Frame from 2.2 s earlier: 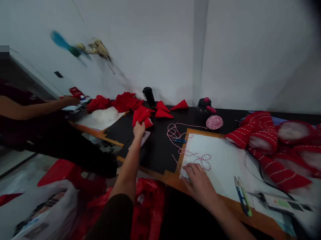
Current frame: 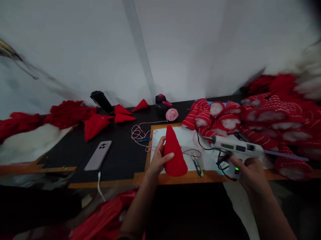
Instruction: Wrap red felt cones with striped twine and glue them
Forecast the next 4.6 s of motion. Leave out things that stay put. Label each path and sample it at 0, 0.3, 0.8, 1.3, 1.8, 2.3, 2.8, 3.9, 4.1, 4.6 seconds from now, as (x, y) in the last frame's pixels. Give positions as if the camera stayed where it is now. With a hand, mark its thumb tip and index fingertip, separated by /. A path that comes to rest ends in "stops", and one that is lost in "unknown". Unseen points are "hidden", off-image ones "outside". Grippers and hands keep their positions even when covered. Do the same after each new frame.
red felt cone: (174, 155) (179, 158) (180, 159) (181, 158) (177, 152) (181, 148) (181, 145) (148, 146) (145, 148) (155, 152)
white hot glue gun: (237, 150) (220, 145) (218, 145) (219, 146) (224, 146) (223, 148) (213, 146) (241, 156) (231, 157) (231, 157)
red and white striped twine: (191, 153) (191, 153) (191, 153) (191, 153) (191, 153) (191, 153) (191, 153) (191, 153) (191, 153) (167, 147)
left hand: (174, 155)/(170, 138) (178, 159)/(176, 142) (180, 160)/(177, 141) (181, 159)/(178, 139) (169, 145)/(175, 133) (184, 145)/(177, 136) (188, 146)/(178, 136) (151, 144)/(143, 140) (148, 145)/(139, 142) (158, 148)/(150, 142)
right hand: (228, 156)/(226, 154) (213, 150)/(206, 150) (210, 149)/(205, 157) (211, 149)/(208, 160) (214, 149)/(207, 148) (213, 150)/(205, 149) (205, 149)/(200, 154) (235, 157)/(245, 161) (210, 153)/(212, 152) (175, 152)/(173, 153)

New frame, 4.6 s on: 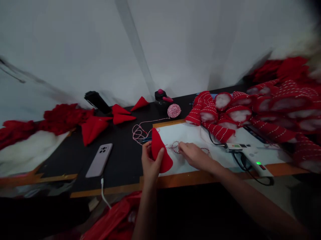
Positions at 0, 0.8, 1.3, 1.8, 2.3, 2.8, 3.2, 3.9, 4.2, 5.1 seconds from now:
red felt cone: (160, 152) (179, 156) (181, 158) (183, 160) (181, 164) (176, 168) (178, 158) (179, 156) (178, 148) (208, 123)
red and white striped twine: (176, 147) (193, 133) (188, 133) (188, 135) (182, 132) (181, 142) (184, 143) (186, 140) (181, 172) (235, 167)
left hand: (163, 147)/(154, 141) (184, 156)/(175, 140) (186, 158)/(178, 140) (186, 159)/(182, 138) (183, 159)/(173, 138) (173, 159)/(163, 137) (181, 153)/(167, 137) (182, 153)/(169, 138) (185, 151)/(169, 137) (203, 161)/(200, 152)
right hand: (182, 150)/(180, 151) (186, 128)/(184, 131) (181, 129)/(180, 132) (180, 130)/(178, 134) (178, 126)/(177, 130) (180, 136)/(181, 141) (185, 141)/(183, 144) (187, 141)/(188, 144) (191, 176)/(184, 182) (209, 128)/(218, 119)

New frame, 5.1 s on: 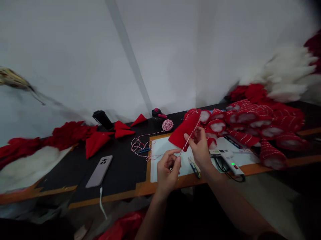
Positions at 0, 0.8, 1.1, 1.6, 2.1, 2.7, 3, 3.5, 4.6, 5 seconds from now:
red felt cone: (185, 132) (193, 143) (191, 147) (190, 146) (190, 145) (188, 146) (189, 150) (188, 149) (190, 145) (187, 147)
red and white striped twine: (183, 148) (180, 140) (180, 135) (179, 136) (180, 137) (180, 138) (179, 139) (181, 141) (180, 143) (178, 142)
left hand: (181, 158)/(180, 153) (189, 147)/(183, 143) (180, 137)/(181, 142) (178, 136)/(179, 143) (179, 137)/(179, 143) (180, 138)/(181, 143) (178, 139)/(180, 145) (180, 142)/(182, 149) stops
right hand: (185, 135)/(192, 129) (193, 147)/(197, 136) (193, 147)/(193, 136) (190, 147)/(188, 136) (190, 146)/(191, 134) (186, 149)/(188, 135) (188, 148)/(188, 139) (190, 144)/(189, 137) (190, 149)/(191, 139) (190, 149)/(188, 143)

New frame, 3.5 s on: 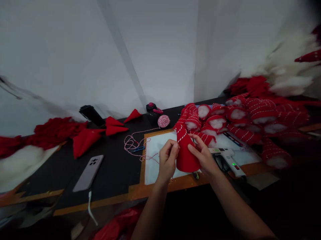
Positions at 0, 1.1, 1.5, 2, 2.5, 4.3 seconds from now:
red felt cone: (186, 151) (188, 145) (184, 148) (184, 148) (184, 147) (180, 135)
red and white striped twine: (178, 142) (176, 143) (175, 143) (175, 143) (176, 144) (180, 157)
left hand: (177, 143)/(178, 151) (175, 145)/(176, 152) (176, 144)/(176, 152) (175, 144)/(176, 152) (175, 145)/(176, 152) (188, 157)/(189, 164)
right hand: (189, 145)/(187, 136) (188, 150)/(189, 138) (188, 150)/(186, 143) (190, 149)/(186, 143) (191, 146)/(188, 141) (185, 132)/(185, 128)

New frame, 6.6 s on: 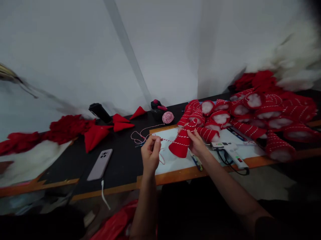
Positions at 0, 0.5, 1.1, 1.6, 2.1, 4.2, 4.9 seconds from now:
red felt cone: (183, 140) (181, 135) (191, 135) (202, 142) (195, 142) (181, 151) (180, 151)
white hot glue gun: (230, 151) (230, 151) (230, 151) (230, 151) (230, 151) (237, 155) (212, 165)
red and white striped twine: (166, 140) (167, 154) (179, 142) (184, 147) (177, 158) (167, 158) (167, 158)
left hand: (161, 139)/(162, 143) (184, 150)/(184, 156) (178, 144)/(178, 148) (183, 145)/(182, 144) (188, 161)/(192, 158) (183, 163)/(184, 157) (182, 164)/(185, 160)
right hand: (187, 131)/(186, 126) (190, 123)/(185, 122) (198, 125)/(198, 120) (208, 126)/(199, 126) (190, 128)/(183, 127) (233, 165)/(248, 176) (214, 175)/(210, 173)

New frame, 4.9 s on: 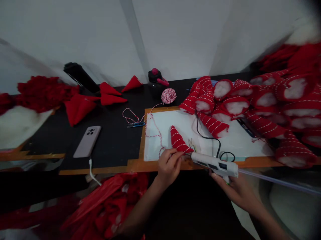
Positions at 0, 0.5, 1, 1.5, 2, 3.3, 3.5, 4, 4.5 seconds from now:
white hot glue gun: (216, 167) (214, 166) (206, 158) (207, 155) (199, 149) (191, 138) (192, 131) (185, 132) (187, 131)
red and white striped twine: (162, 148) (162, 148) (161, 146) (161, 145) (160, 143) stops
right hand: (214, 176)/(210, 171) (213, 177)/(209, 171) (205, 168)/(201, 160) (206, 165)/(203, 158) (199, 159)/(199, 159) (194, 146)/(197, 146) (193, 139)/(199, 141) (188, 138)/(193, 139) (189, 139)/(196, 142)

